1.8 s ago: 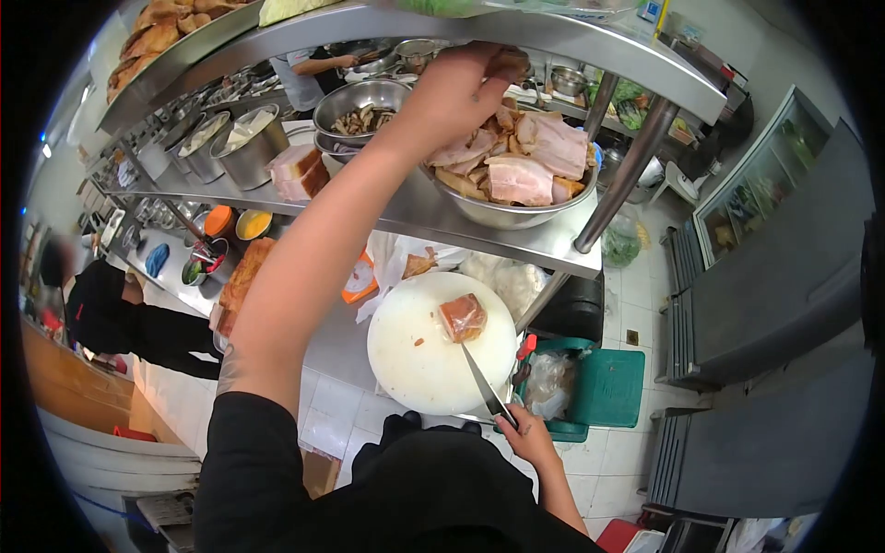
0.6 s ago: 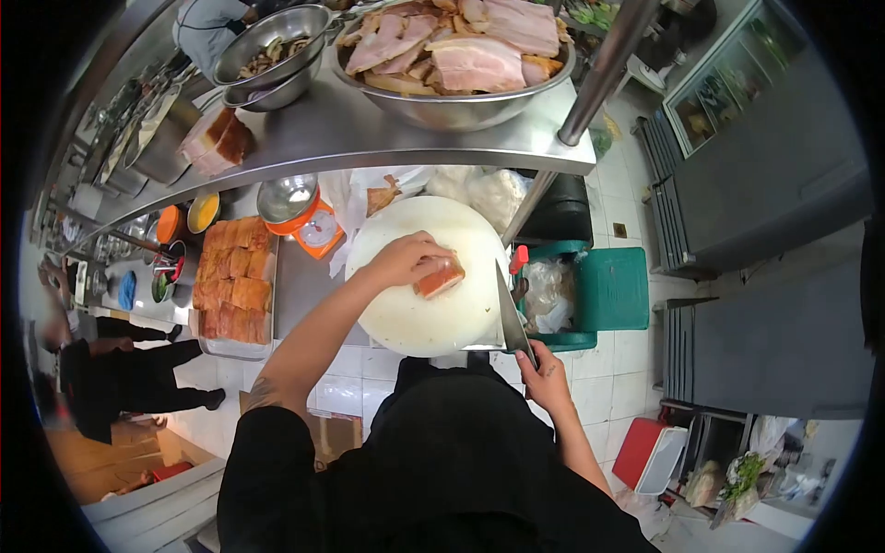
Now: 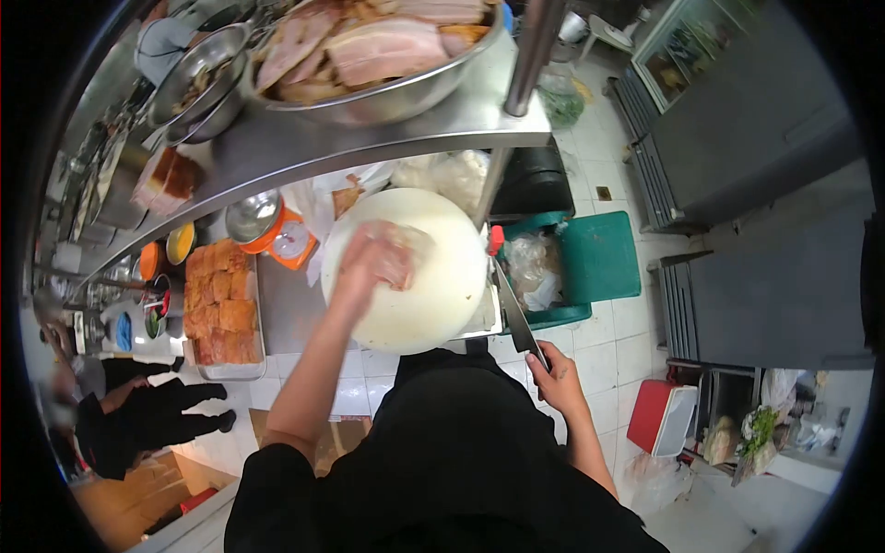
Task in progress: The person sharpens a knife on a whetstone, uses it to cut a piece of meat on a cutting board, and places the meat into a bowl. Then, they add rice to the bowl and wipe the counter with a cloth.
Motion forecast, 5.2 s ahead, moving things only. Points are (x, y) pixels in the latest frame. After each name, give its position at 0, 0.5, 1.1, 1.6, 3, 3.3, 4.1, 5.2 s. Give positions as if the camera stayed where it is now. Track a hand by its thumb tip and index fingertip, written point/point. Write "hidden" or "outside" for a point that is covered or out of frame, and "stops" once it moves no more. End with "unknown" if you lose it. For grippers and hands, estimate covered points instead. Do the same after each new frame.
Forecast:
black-handled chef's knife: (516, 318) (608, 349) (621, 336) (548, 321) (470, 299) (452, 283) (456, 291) (459, 292)
small block of pork belly: (396, 263) (397, 260) (397, 260) (397, 260) (397, 260) (397, 260) (392, 279) (393, 293)
piece of clear plastic wrap: (409, 246) (541, 262) (538, 263) hidden hidden hidden hidden hidden
left hand: (385, 240)/(394, 227) (542, 252)/(532, 251) (550, 296)/(553, 292) (392, 284)/(370, 268) (419, 303)/(416, 297) (547, 290)/(560, 278) (397, 294)/(388, 263) (398, 315)/(389, 279)
right hand: (531, 356)/(533, 348) (604, 380)/(605, 372) (618, 369)/(617, 361) (564, 358)/(563, 348) (482, 338)/(489, 323) (482, 337)/(487, 318) (473, 335)/(473, 305) (477, 327)/(481, 306)

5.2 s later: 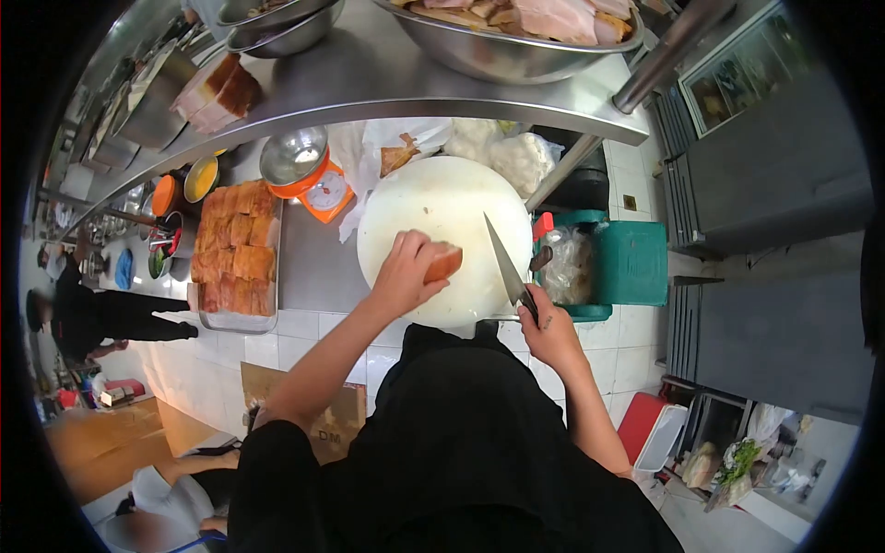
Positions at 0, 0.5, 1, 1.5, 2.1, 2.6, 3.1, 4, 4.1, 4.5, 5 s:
black-handled chef's knife: (509, 271) (500, 273) (497, 285) (474, 270) (455, 263) (438, 254) (450, 254) (479, 254) (480, 253) (488, 250) (487, 250)
small block of pork belly: (440, 261) (435, 265) (438, 263) (432, 257) (422, 259) (422, 265) (423, 268) (289, 151) (290, 144) (301, 153) (295, 155)
left hand: (441, 285)/(441, 246) (437, 277)/(429, 250) (444, 262)/(437, 250) (433, 271)/(429, 256) (425, 271)/(421, 261) (423, 268)/(422, 259) (428, 279)/(427, 254) (315, 166)/(283, 146) (307, 161)/(284, 139) (310, 169)/(286, 131) (304, 165)/(288, 130)
right hand: (523, 310)/(528, 289) (515, 310)/(523, 297) (520, 327)/(526, 310) (502, 305)/(511, 295) (478, 278)/(493, 273) (459, 274)/(476, 275) (472, 275)/(484, 278) (496, 280)/(508, 285) stops

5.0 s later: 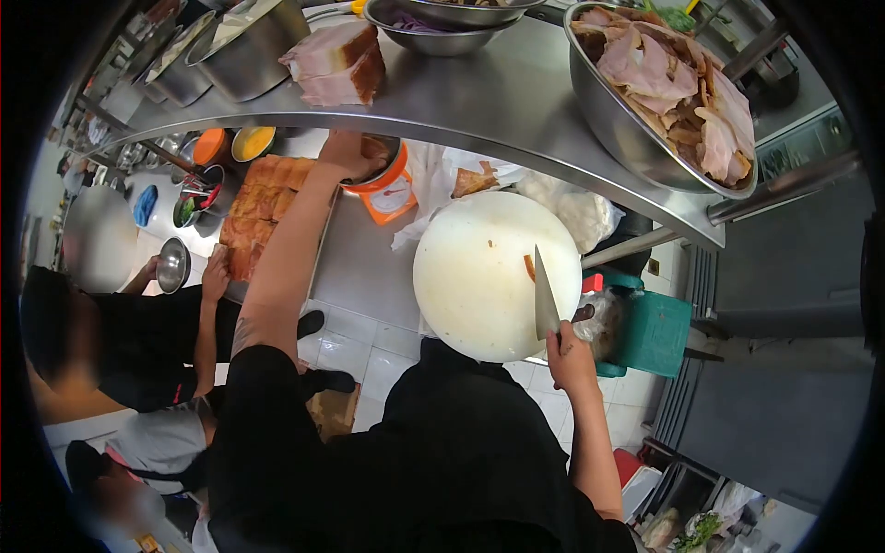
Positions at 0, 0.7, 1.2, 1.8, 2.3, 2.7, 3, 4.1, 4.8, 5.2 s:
black-handled chef's knife: (545, 300) (541, 299) (518, 308) (508, 313) (477, 263) (480, 269) (492, 292) (526, 294) (523, 292) (565, 319)
small block of pork belly: (372, 149) (456, 254) (470, 287) (470, 285) (471, 284) (469, 282) (471, 284) (286, 288) (223, 284) (223, 284)
left hand: (379, 163)/(370, 122) (451, 270)/(465, 223) (477, 300)/(466, 279) (472, 299)/(464, 279) (471, 297)/(463, 281) (470, 293)/(461, 281) (472, 297)/(463, 283) (296, 289)/(275, 275) (205, 305)/(221, 302) (436, 279)/(439, 264)
right hand: (550, 332)/(557, 338) (544, 335)/(554, 337) (535, 346)/(545, 344) (532, 355)/(535, 349) (511, 321)/(510, 312) (507, 321)/(512, 313) (512, 325)/(512, 319) (530, 331)/(535, 330) (526, 330)/(533, 331) (558, 352)/(555, 359)

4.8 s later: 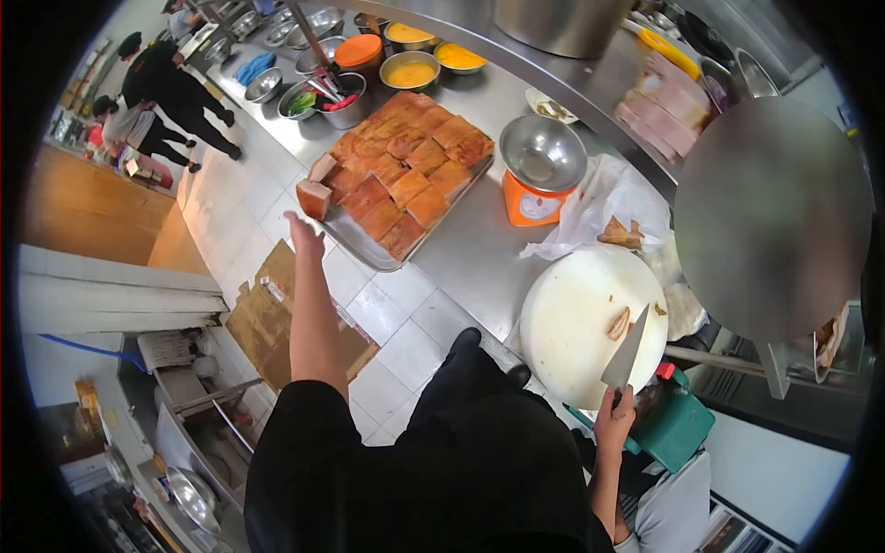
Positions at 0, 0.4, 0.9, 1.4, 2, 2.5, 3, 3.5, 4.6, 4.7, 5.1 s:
black-handled chef's knife: (624, 355) (643, 393) (638, 395) (643, 398) (640, 403) (629, 391) (758, 423) (652, 417) (630, 404) stops
thin brown pork skin strip: (630, 340) (630, 340) (630, 340) (630, 340) (630, 340) (642, 358) hidden hidden hidden hidden hidden
small pale pork slice: (618, 324) (618, 324) (618, 324) (618, 324) (634, 328) (655, 353) (865, 328) hidden hidden hidden hidden
tiny pork scrap: (660, 308) (660, 308) (646, 300) (611, 324) hidden hidden hidden hidden hidden hidden hidden
left hand: (284, 210)/(298, 214) (571, 314)/(580, 301) (642, 303)/(644, 300) (602, 318)/(610, 313) (641, 341)/(640, 319) (638, 369)/(655, 352) unknown
right hand: (612, 389)/(615, 391) (626, 418)/(620, 422) (628, 422)/(620, 428) (632, 421)/(626, 427) (630, 426)/(622, 431) (621, 408)/(614, 414) (716, 486)/(710, 484) (639, 452)/(640, 454) (614, 433)/(618, 436) stops

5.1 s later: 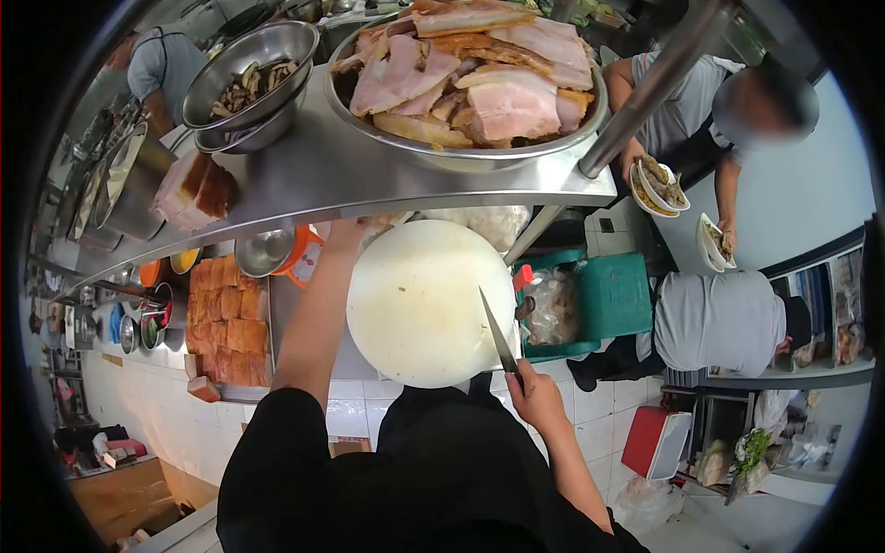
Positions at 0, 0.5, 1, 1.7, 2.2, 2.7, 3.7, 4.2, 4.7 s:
black-handled chef's knife: (499, 339) (505, 336) (511, 327) (465, 301) (434, 313) (512, 370) (442, 288) (488, 342) (438, 314)
large plastic-wrapped pork slab: hidden (412, 307) (418, 325) (396, 323) (393, 324) (410, 335) (407, 311) (426, 307) (424, 318)
left hand: (358, 188)/(360, 187) (390, 320)/(387, 311) (388, 373)/(366, 334) (382, 376)/(362, 335) (399, 298)/(388, 258) (396, 322)/(399, 274) (406, 390)/(415, 362) (386, 339)/(394, 265) (392, 337)/(374, 302)
right hand: (509, 376)/(519, 373) (518, 370)/(523, 372) (519, 359)/(523, 361) (487, 339)/(488, 323) (456, 369)/(467, 338) (525, 414)/(536, 394) (472, 324)/(474, 295) (497, 372)/(506, 354) (478, 346)/(474, 318)

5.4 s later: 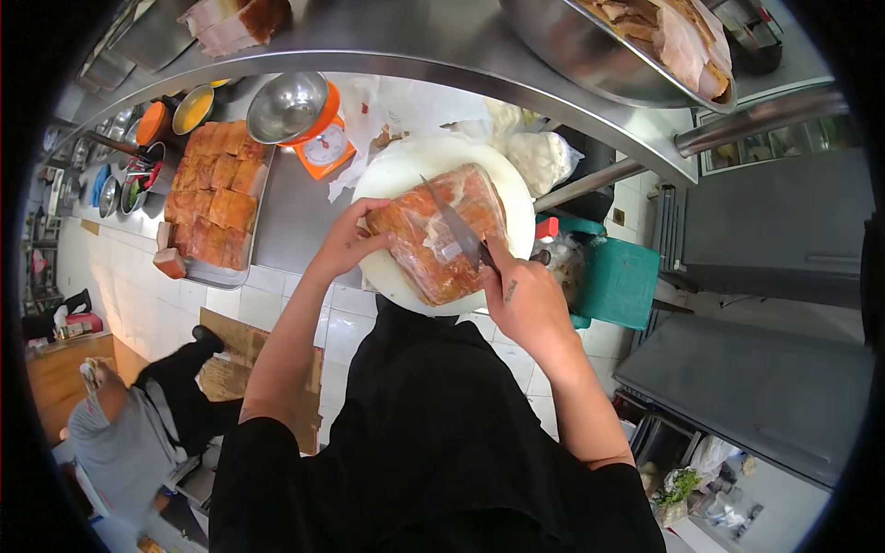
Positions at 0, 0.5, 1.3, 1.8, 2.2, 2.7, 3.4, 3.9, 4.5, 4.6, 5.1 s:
black-handled chef's knife: (459, 229) (456, 231) (432, 197) (435, 199) (439, 206) (447, 217) (468, 256) (469, 252) (448, 211) stops
large plastic-wrapped pork slab: (438, 232) (440, 234) (450, 234) (450, 234) (450, 234) (450, 234) (450, 234) (447, 223) (441, 205) stops
left hand: (392, 240)/(389, 204) (396, 236)/(397, 211) (415, 240)/(423, 221) (419, 249)/(423, 236) (422, 248)/(427, 234) (416, 242)/(424, 231) (417, 238)/(422, 227) (412, 232)/(418, 224) (409, 220)/(415, 212) stops
right hand: (492, 274)/(493, 240) (484, 281)/(492, 250) (457, 221)/(479, 222) (454, 226)/(475, 226) (457, 228)/(481, 229) (465, 245)/(486, 246) (478, 290)/(497, 285) (482, 292)/(498, 290) (465, 239)/(484, 238) (466, 240)/(486, 238) (454, 231)/(471, 229)

